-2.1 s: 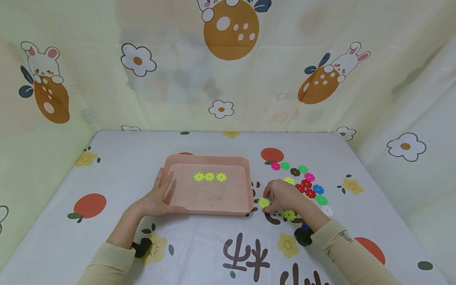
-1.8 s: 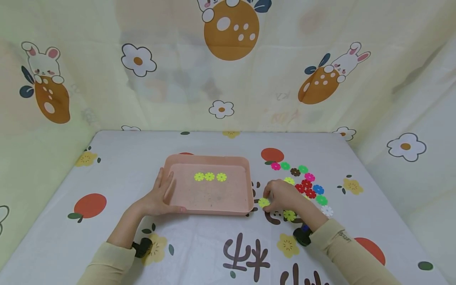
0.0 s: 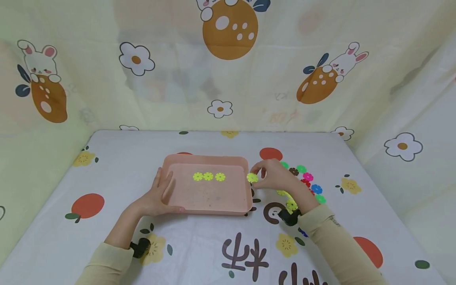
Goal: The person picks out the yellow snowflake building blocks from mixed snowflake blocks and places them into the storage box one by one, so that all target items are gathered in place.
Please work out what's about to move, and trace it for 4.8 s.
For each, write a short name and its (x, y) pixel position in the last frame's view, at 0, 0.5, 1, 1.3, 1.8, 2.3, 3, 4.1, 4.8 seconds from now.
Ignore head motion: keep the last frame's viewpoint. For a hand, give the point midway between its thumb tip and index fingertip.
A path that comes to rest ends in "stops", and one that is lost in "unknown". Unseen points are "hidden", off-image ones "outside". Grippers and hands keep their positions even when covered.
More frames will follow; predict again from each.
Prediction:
yellow snowflake block: (252, 178) (242, 172) (233, 171) (231, 173) (231, 175) stops
right hand: (258, 179) (248, 173) (239, 173) (237, 175) (239, 176) (239, 176) (236, 175) (256, 171) (276, 177)

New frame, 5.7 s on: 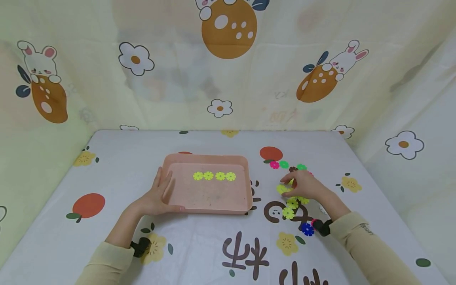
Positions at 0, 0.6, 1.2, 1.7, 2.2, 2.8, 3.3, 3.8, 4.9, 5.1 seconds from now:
yellow snowflake block: (281, 189) (282, 189) (282, 191) (281, 190) (278, 188) (267, 186) (246, 188) (225, 188) (200, 187) (198, 185)
right hand: (287, 188) (287, 191) (287, 192) (287, 191) (285, 189) (272, 187) (252, 189) (231, 189) (210, 185) (208, 184)

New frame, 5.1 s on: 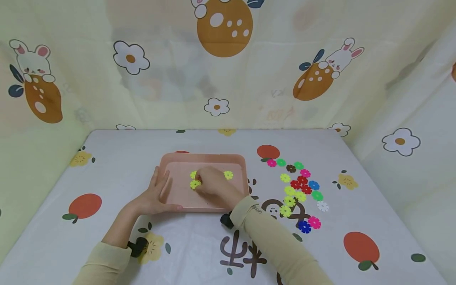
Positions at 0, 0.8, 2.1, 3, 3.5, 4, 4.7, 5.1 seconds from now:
right hand: (205, 184) (205, 184) (217, 182) (249, 173) (268, 171) (283, 173) (290, 176) (291, 177)

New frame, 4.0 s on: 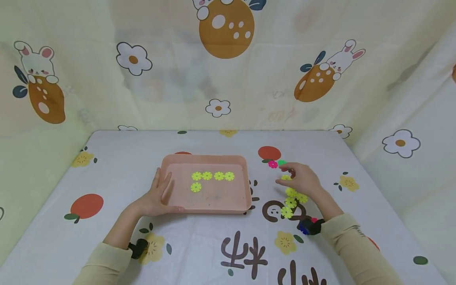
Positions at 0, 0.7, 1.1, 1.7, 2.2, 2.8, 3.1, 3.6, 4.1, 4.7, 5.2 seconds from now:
yellow snowflake block: (286, 178) (286, 178) (286, 179) (286, 180) (286, 179) (281, 177) (273, 176) (255, 180) (236, 181) (215, 182) (209, 184)
right hand: (285, 173) (291, 177) (292, 178) (292, 180) (292, 180) (288, 177) (280, 177) (262, 180) (243, 182) (224, 183) (218, 184)

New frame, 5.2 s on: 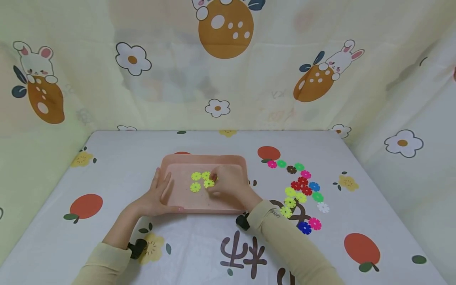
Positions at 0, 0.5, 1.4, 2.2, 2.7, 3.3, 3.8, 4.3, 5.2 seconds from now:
right hand: (217, 184) (216, 186) (216, 185) (221, 180) (236, 176) (256, 174) (271, 173) (284, 175) (295, 188)

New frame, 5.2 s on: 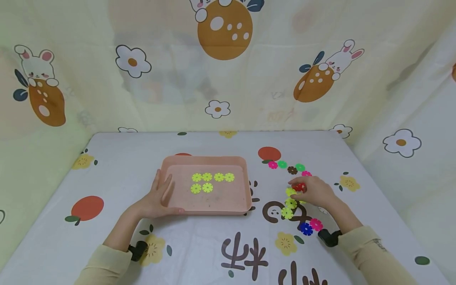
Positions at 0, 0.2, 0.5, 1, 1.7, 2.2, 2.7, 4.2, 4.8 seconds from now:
yellow snowflake block: (291, 192) (291, 192) (291, 192) (291, 192) (292, 193) (292, 191) (284, 186) (235, 185) (223, 187)
right hand: (295, 189) (295, 190) (296, 190) (296, 192) (296, 194) (297, 192) (290, 187) (244, 185) (232, 188)

